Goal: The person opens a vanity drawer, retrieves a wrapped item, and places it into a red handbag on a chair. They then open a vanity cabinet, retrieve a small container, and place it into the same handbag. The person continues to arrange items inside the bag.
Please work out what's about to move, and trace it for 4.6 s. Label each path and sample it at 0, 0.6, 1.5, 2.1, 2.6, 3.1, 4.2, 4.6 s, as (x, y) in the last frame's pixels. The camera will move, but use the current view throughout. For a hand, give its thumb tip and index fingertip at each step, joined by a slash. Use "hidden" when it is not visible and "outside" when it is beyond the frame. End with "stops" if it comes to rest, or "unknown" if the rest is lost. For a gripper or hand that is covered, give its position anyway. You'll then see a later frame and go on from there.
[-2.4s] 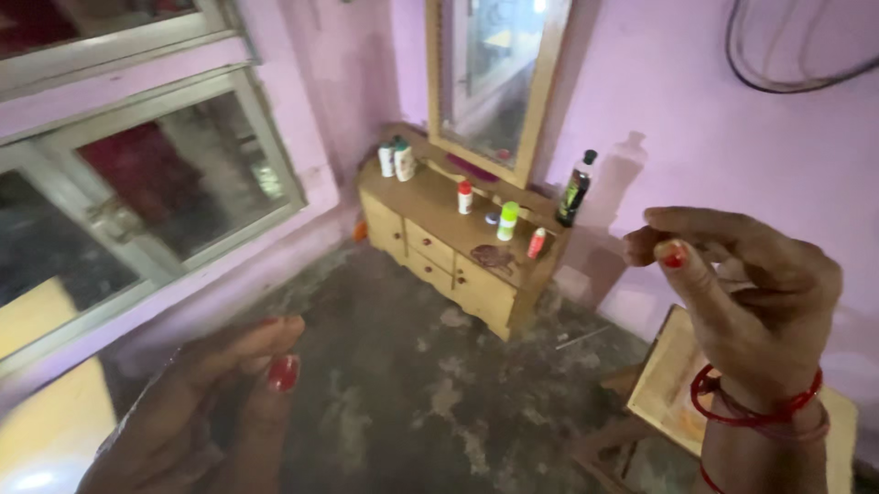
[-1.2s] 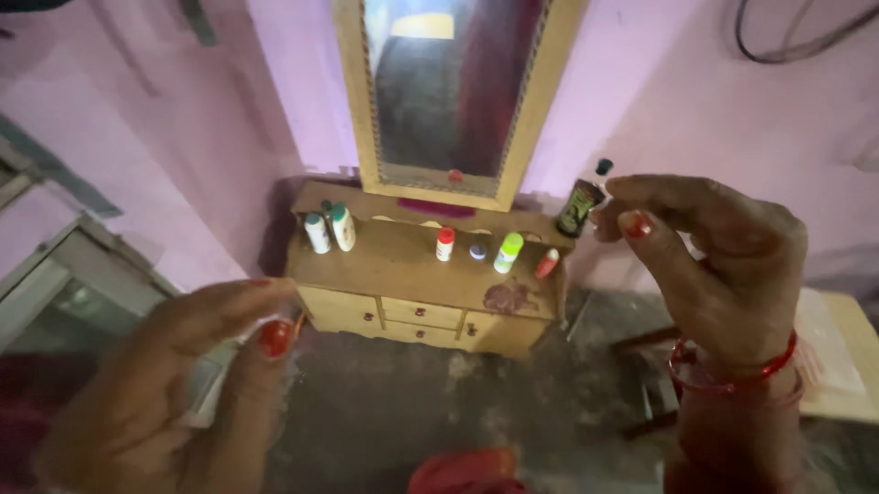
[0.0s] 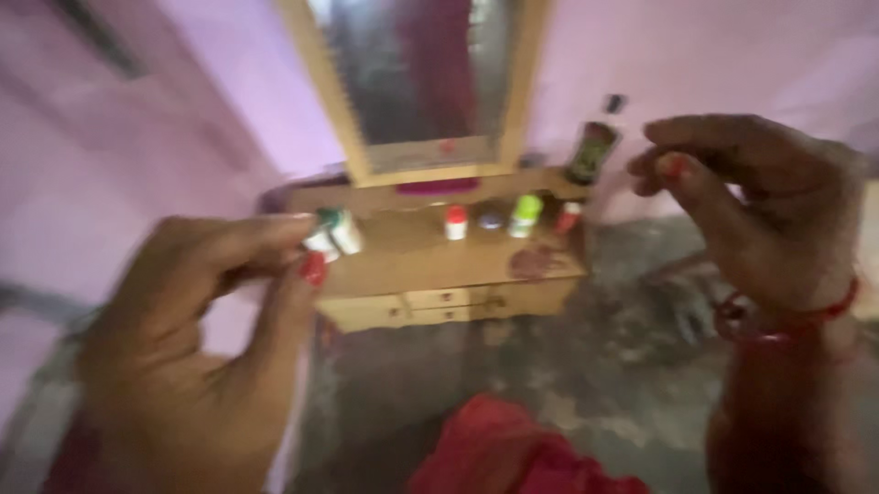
small wooden vanity drawer: (442, 298) (442, 298) (442, 298) (442, 298) (442, 298) (442, 298) (442, 304) (454, 311)
left hand: (310, 262)/(290, 234) (348, 253)/(343, 237) (361, 252)/(361, 234) (348, 270)/(345, 251) (343, 280)/(338, 264) (369, 283)/(369, 271) (417, 302)/(403, 272) (416, 296)/(402, 270)
right hand: (672, 155)/(663, 130) (464, 241)/(457, 215) (477, 259)/(480, 240) (488, 266)/(488, 242) (469, 278)/(466, 261) (429, 313)/(429, 301) (447, 306)/(445, 303) (452, 316)/(452, 311)

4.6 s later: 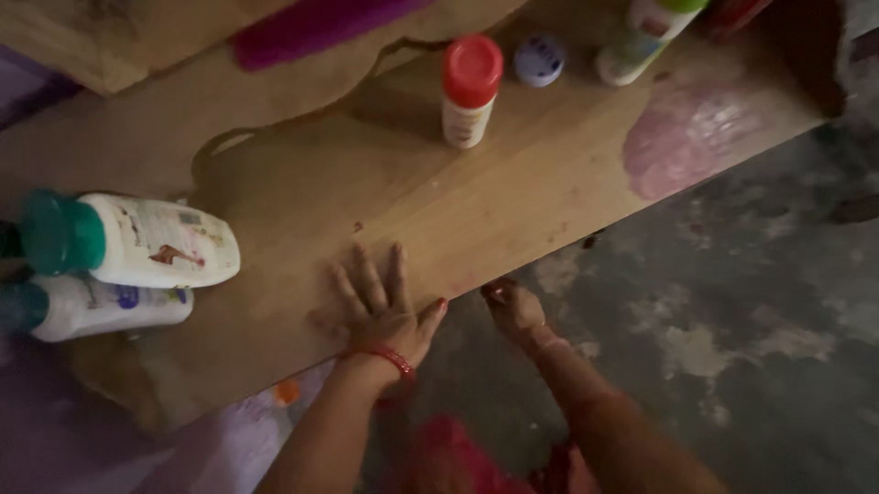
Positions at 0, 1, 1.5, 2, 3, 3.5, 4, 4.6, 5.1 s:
small wooden vanity drawer: (492, 287) (504, 313) (505, 315) (504, 317) (522, 314) stops
pink and white packet: hidden (485, 304) (485, 304) (485, 304) (485, 304) (510, 307) (527, 285) (551, 292) (551, 292)
left hand: (446, 306)/(396, 250) (445, 297)/(398, 238) (442, 290)/(393, 232) (442, 288)/(393, 231) (464, 295)/(410, 232) (470, 291)/(413, 226) (466, 289)/(413, 225) (476, 288)/(419, 223) (467, 289)/(416, 217)
right hand: (493, 299)/(488, 288) (517, 377)/(509, 357) (517, 377)/(511, 358) (526, 387)/(525, 375) (503, 364)/(484, 331) (514, 363)/(499, 335) (523, 325)/(527, 286) (463, 314)/(468, 284) (475, 353)/(477, 307)

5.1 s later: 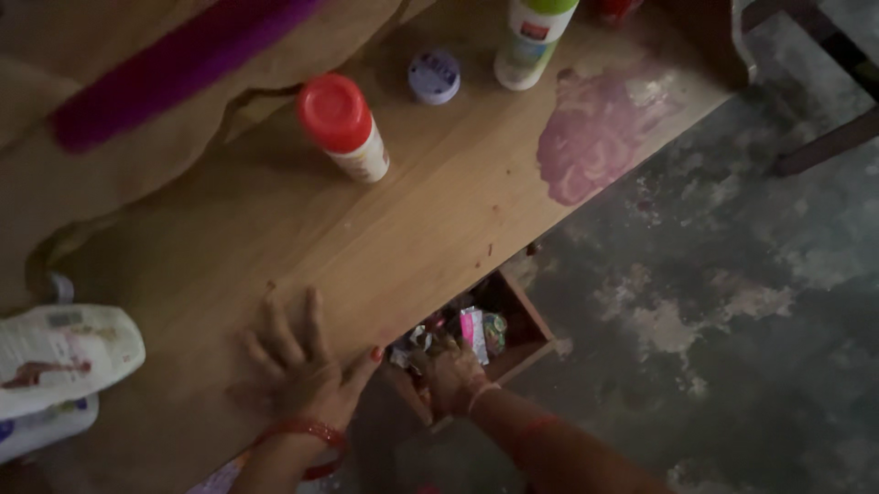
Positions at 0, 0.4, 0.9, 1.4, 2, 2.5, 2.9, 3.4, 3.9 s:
pink and white packet: (472, 331) (472, 331) (456, 298) (484, 291) (484, 291) (484, 291) (469, 292) (457, 297) hidden
right hand: (427, 401)/(420, 350) (435, 307)/(434, 278) (442, 362)/(436, 319) (434, 402)/(414, 336) (455, 401)/(437, 354) (442, 388)/(419, 344) (472, 337)/(466, 310) (466, 329)/(468, 293) (452, 355)/(445, 306)

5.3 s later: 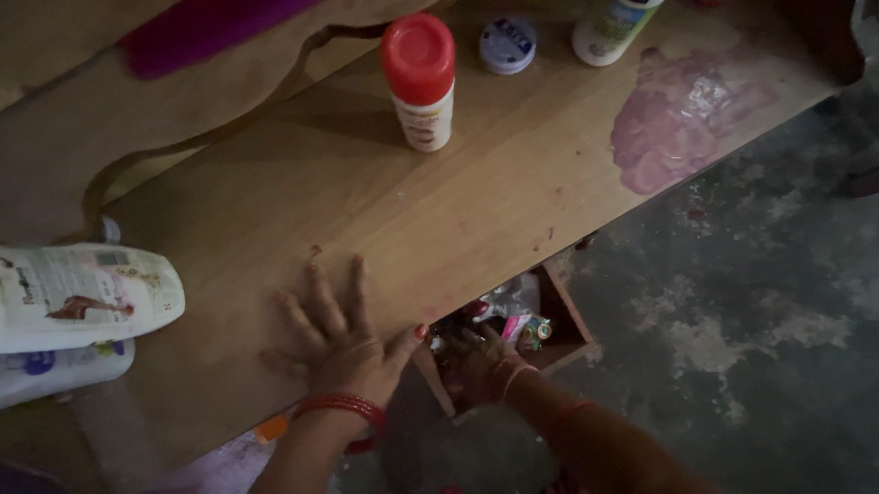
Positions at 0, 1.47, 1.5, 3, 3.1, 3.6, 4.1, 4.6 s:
right hand: (456, 403)/(441, 358) (463, 375)/(447, 339) (463, 376)/(447, 339) (487, 363)/(472, 321) (489, 369)/(474, 341) (502, 365)/(494, 341) (517, 323)/(508, 279) (501, 319)/(494, 286)

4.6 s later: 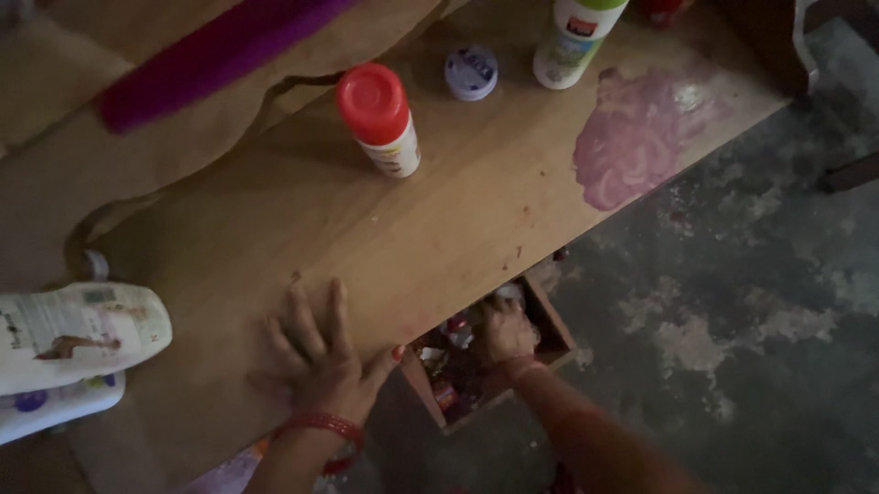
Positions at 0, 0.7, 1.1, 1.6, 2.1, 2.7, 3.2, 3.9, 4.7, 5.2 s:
small wooden vanity drawer: (485, 351) (485, 351) (485, 351) (485, 351) (485, 351) (447, 322) (424, 418) stops
item wrapped in crumpled newspaper: hidden (462, 343) (464, 367) (468, 389) (512, 436) (444, 365) (492, 477) hidden hidden hidden
left hand: (404, 350)/(335, 282) (404, 346)/(340, 276) (408, 344)/(341, 275) (408, 347)/(340, 278) (409, 346)/(344, 276) (401, 348)/(331, 284) (371, 358)/(304, 284) unknown
right hand: (480, 335)/(475, 303) (475, 339)/(484, 316) (482, 339)/(466, 329) (465, 376)/(460, 370) (496, 422)/(494, 422) (436, 342)/(439, 339) (478, 434)/(475, 399) unknown

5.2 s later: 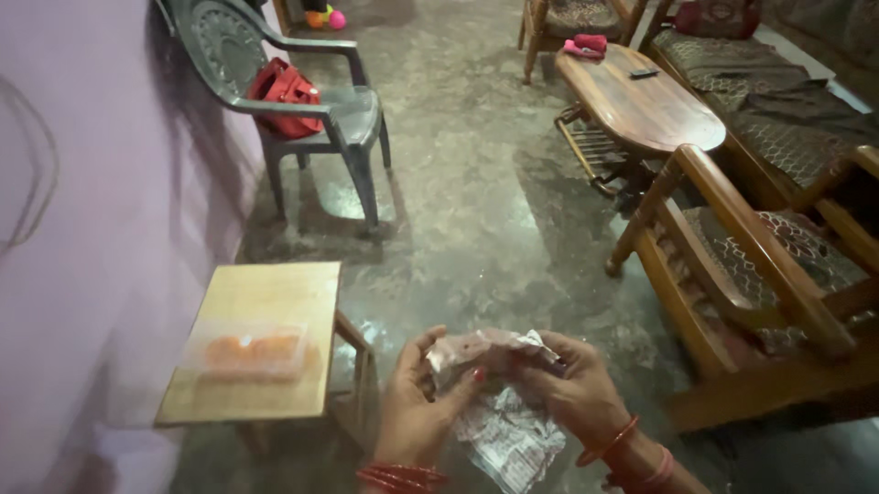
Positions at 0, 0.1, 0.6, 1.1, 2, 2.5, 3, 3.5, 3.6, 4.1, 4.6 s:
item wrapped in crumpled newspaper: (500, 398) (498, 359) (475, 303) (442, 303) (377, 325) (363, 318) (357, 351) (361, 493) outside outside outside
left hand: (479, 370)/(449, 324) (485, 339)/(468, 316) (465, 294)/(462, 275) (430, 297)/(429, 284) (362, 322)/(354, 314) (350, 312)/(334, 306) (345, 361)/(323, 358) outside outside outside outside
right hand: (514, 370)/(501, 353) (514, 334)/(507, 320) (487, 270)/(483, 260) (449, 272)/(449, 263) (392, 306)/(374, 286) (372, 290)/(355, 274) (355, 335)/(327, 320) (360, 442)/(322, 429) (361, 481)/(328, 476) outside outside

